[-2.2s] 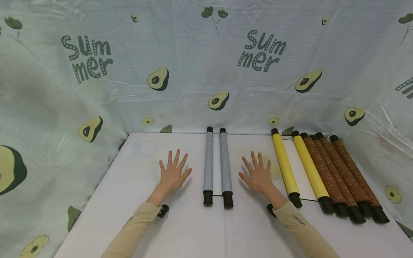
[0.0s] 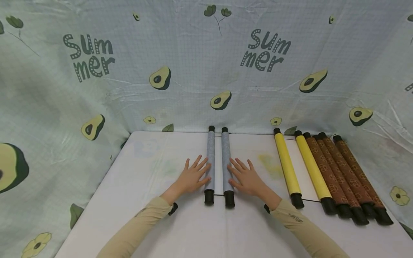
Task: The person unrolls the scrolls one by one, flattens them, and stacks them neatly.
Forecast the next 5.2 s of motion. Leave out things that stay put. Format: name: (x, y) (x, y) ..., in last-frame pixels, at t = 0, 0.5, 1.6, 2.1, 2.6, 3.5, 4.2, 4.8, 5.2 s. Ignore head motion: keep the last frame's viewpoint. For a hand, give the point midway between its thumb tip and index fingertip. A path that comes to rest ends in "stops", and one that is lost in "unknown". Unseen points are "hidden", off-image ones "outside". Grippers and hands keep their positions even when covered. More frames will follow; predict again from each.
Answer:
left hand: (208, 170) (210, 173) (211, 177) (207, 178) (205, 177) (200, 179) (195, 179) (193, 180) (191, 182)

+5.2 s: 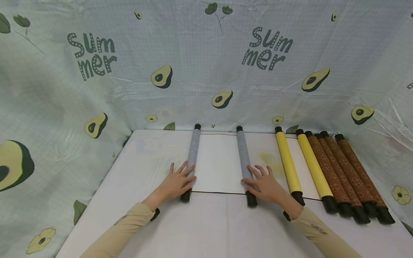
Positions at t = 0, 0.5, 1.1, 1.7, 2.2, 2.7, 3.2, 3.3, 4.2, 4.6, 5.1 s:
left hand: (192, 180) (189, 179) (187, 180) (183, 180) (179, 178) (176, 180) (174, 179) (174, 179) (166, 178) (163, 178) (159, 179)
right hand: (241, 184) (243, 184) (245, 185) (250, 185) (252, 184) (253, 187) (256, 187) (257, 186) (261, 185) (262, 185) (264, 185)

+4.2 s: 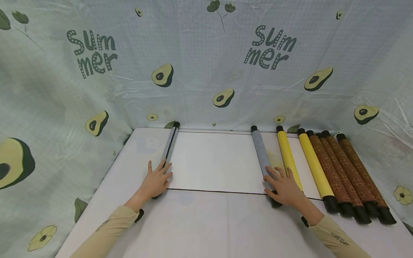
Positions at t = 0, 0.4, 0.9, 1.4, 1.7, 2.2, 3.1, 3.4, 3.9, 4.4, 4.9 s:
left hand: (167, 177) (164, 176) (160, 177) (157, 177) (156, 177) (156, 177) (154, 176) (153, 177) (154, 176) stops
right hand: (261, 185) (263, 184) (265, 184) (269, 185) (273, 185) (277, 186) (279, 185) stops

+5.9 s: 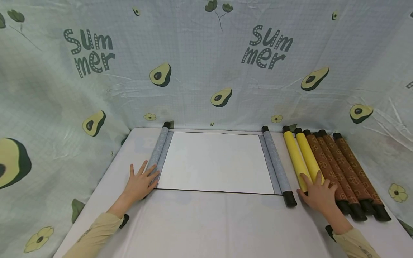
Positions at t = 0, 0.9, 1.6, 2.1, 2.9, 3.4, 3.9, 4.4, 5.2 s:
yellow scroll with black ends: (305, 165) (306, 165) (306, 165) (307, 165) (308, 165) (300, 160) (282, 160) (262, 163) (235, 166)
left hand: (156, 176) (156, 177) (161, 178) (164, 178) (165, 178) (168, 179) (175, 180) (182, 182) (184, 184)
right hand: (297, 183) (302, 182) (301, 182) (301, 181) (303, 179) (297, 177) (282, 178) (264, 182) (241, 188)

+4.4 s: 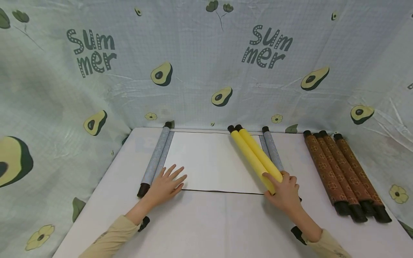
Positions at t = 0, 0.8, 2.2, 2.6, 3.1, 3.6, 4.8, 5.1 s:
yellow scroll with black ends: (262, 163) (234, 166) (222, 172) (222, 172) (220, 173) stops
left hand: (182, 181) (184, 183) (190, 186) (192, 187) (199, 191) (205, 188) (199, 171) (198, 169)
right hand: (264, 182) (240, 187) (228, 196) (226, 196) (226, 188) (229, 177) (227, 162) (225, 163)

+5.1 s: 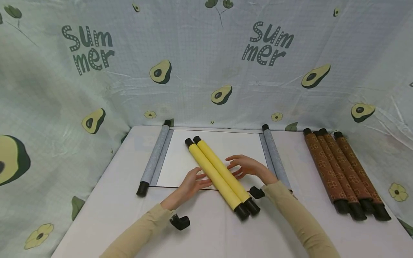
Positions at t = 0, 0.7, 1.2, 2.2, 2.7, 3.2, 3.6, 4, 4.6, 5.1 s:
left hand: (198, 168) (202, 166) (204, 160) (216, 157) (218, 161) (216, 160) (216, 161) (210, 155) (216, 160) (215, 162)

